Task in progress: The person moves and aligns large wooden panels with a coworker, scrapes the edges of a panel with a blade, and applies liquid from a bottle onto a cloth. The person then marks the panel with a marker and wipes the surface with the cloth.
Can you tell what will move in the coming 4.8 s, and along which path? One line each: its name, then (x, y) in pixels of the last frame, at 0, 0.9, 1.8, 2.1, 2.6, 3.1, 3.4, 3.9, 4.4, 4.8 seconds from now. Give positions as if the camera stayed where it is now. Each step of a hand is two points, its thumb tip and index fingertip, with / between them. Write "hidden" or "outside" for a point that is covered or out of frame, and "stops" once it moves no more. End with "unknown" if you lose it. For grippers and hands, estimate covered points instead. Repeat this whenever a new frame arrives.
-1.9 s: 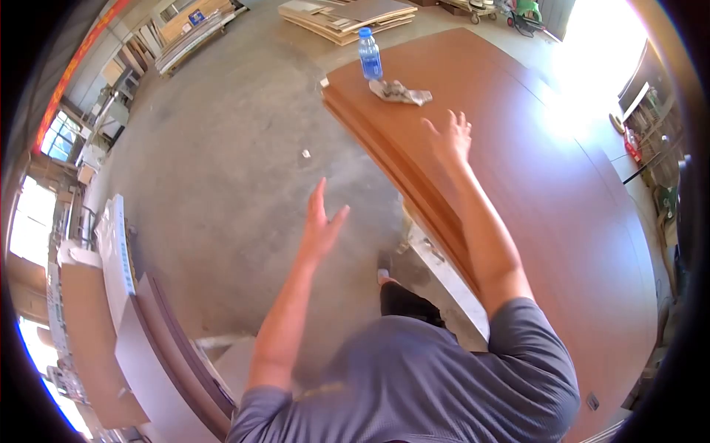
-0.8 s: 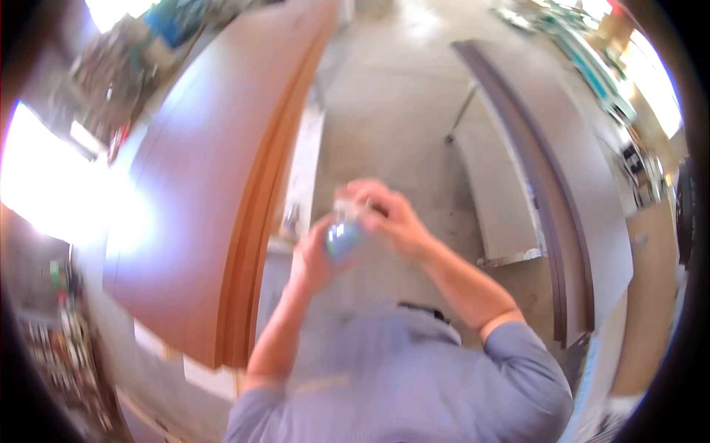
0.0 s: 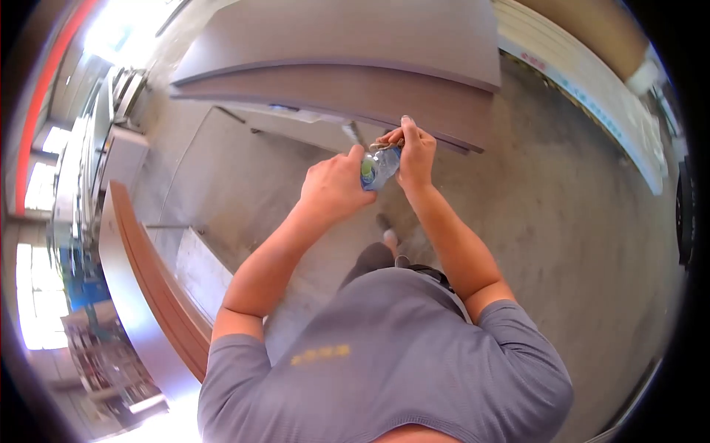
clear plastic bottle with blue label: (378, 167) (409, 59) (393, 78) stops
crumpled gray cloth: (388, 143) (436, 26) (422, 26) (457, 38) (473, 2) (487, 45) (484, 50) (478, 59) (497, 69) (482, 75)
left hand: (371, 192)/(358, 164) (419, 79)/(400, 62) (408, 86)/(393, 89) (407, 87)/(390, 91) (433, 106)/(412, 106) stops
right hand: (407, 118)/(395, 140) (442, 30)/(434, 30) (423, 40)/(415, 27) (457, 47)/(446, 37) (463, 23)/(460, 18) (487, 48)/(474, 32) (484, 37)/(475, 25) (499, 82)/(477, 68) (503, 81)/(479, 64) (485, 89)/(462, 76)

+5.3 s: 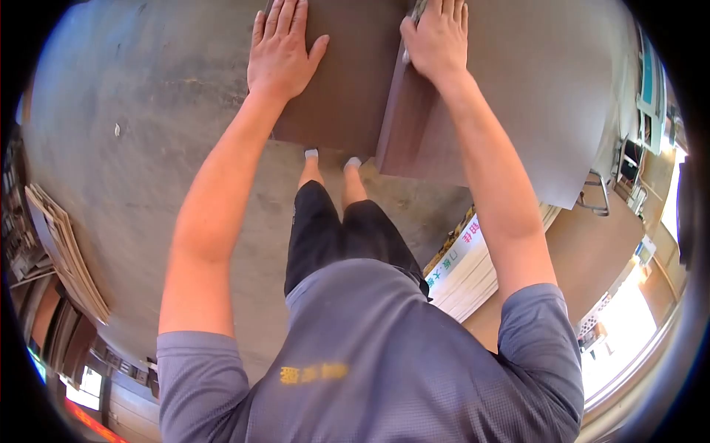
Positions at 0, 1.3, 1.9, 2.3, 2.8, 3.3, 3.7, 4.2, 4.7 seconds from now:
crumpled gray cloth: (413, 28) (403, 7) (522, 67) (512, 27) (548, 23) (570, 23) (564, 47) (563, 46) (520, 32)
left hand: (327, 34)/outside (319, 32)/outside (463, 119)/(453, 66) (456, 78)/(442, 36) (460, 75)/(441, 36) stops
right hand: (410, 33)/outside (378, 53)/(397, 20) (525, 39)/(548, 29) (508, 4)/outside (524, 29)/(534, 4) (563, 14)/(582, 9) (559, 37)/(573, 19) (560, 35)/(572, 18) (520, 20)/(529, 0)

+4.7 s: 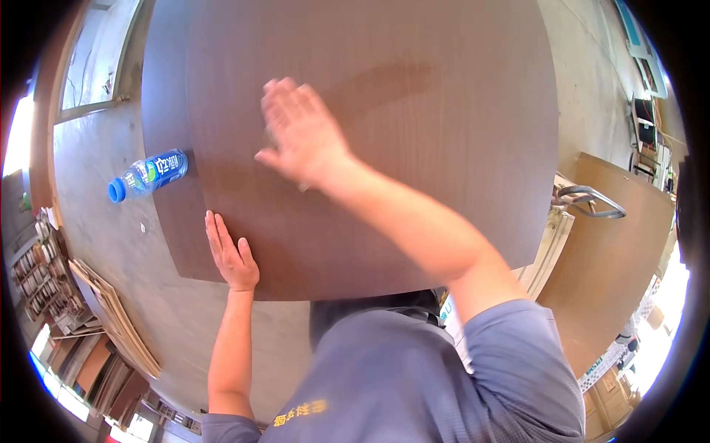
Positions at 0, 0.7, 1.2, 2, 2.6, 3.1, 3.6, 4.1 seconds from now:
crumpled gray cloth: (283, 152) (514, 177) (454, 268) (481, 265) (498, 263) (444, 277) (512, 262) hidden
left hand: (241, 237)/(218, 215) (235, 244)/(221, 219) (232, 286)/(222, 254) (236, 247)/(220, 219) (307, 240)/(286, 210) unknown
right hand: (278, 136)/(294, 84) (499, 149)/(510, 142) (412, 243)/(432, 225) (300, 304)/(308, 275) (454, 262)/(492, 251) (441, 285)/(466, 262) (497, 263)/(522, 245) (331, 302)/(348, 268)

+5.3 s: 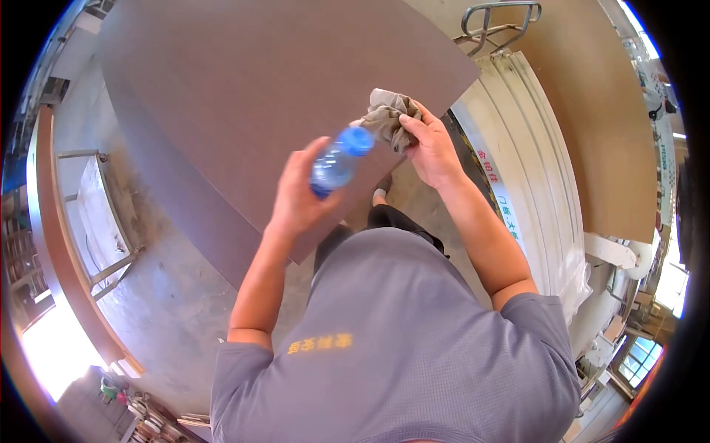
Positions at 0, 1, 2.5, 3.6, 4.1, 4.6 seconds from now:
clear plastic bottle with blue label: (338, 163) (340, 97) (279, 53) stops
crumpled gray cloth: (388, 119) (352, 71) (398, 123) (365, 135) (434, 80) (452, 67)
left hand: (332, 185)/(318, 139) (347, 109)/(344, 79) (269, 107)/(252, 93) (266, 107)/(250, 92) unknown
right hand: (405, 111)/(392, 101) (353, 70)/(351, 65) (414, 123)/(429, 94) (375, 162)/(366, 135) (429, 101)/(440, 76) (437, 86)/(453, 66)

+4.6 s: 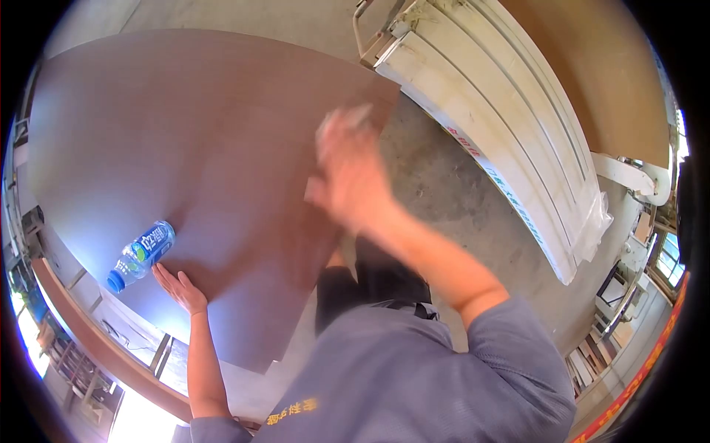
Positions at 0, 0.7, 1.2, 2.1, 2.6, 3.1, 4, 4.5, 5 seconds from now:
crumpled gray cloth: (335, 127) (283, 66) (242, 328) (193, 341) (116, 283) (260, 339) (243, 319) hidden hidden
blue and white marker pen: hidden hidden (126, 352) (109, 285) (118, 343) (217, 407) (272, 332) (464, 31) (391, 101)
small black marker cap: hidden hidden hidden hidden hidden hidden (224, 309) (229, 292) (230, 290)
left hand: (178, 271)/(157, 262) (180, 269)/(158, 265) (216, 367)/(201, 360) (116, 276)/(123, 274) (129, 334)/(129, 330) (226, 382)/(222, 375) (221, 314)/(221, 305) (229, 291)/(224, 287) (230, 291)/(229, 290)
right hand: (320, 180)/(334, 128) (289, 104)/(287, 66) (275, 337)/(256, 322) (212, 340)/(199, 327) (130, 302)/(116, 293) (265, 365)/(249, 354) (269, 307)/(257, 302) (444, 15)/(445, 7) (403, 140)/(408, 122)

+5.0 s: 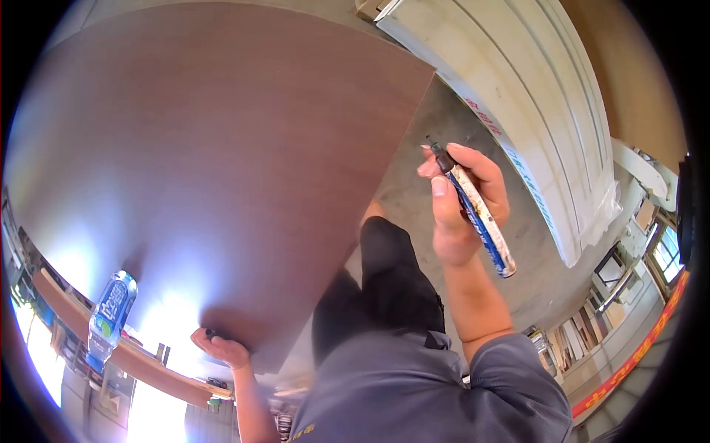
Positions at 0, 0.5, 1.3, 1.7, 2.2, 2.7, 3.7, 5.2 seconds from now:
blue and white marker pen: (473, 208) (539, 127) (553, 101) (553, 101) (550, 104) (599, 194) (450, 238) hidden
small black marker cap: (211, 333) (210, 332) (211, 333) (210, 333) (210, 332) (210, 332) (211, 332) (216, 355)
left hand: (210, 338)/(209, 329) (211, 336)/(210, 329) (212, 336)/(211, 330) (212, 336)/(211, 329) (212, 335)/(211, 329) (212, 335)/(212, 329) (213, 333)/(211, 328) (221, 355)/(212, 348)
right hand: (437, 175)/(451, 143) (463, 98)/(468, 79) (462, 85)/(462, 75) (464, 77)/(464, 68) (469, 77)/(467, 68) (410, 192)/(408, 173) (373, 159)/(412, 129) outside

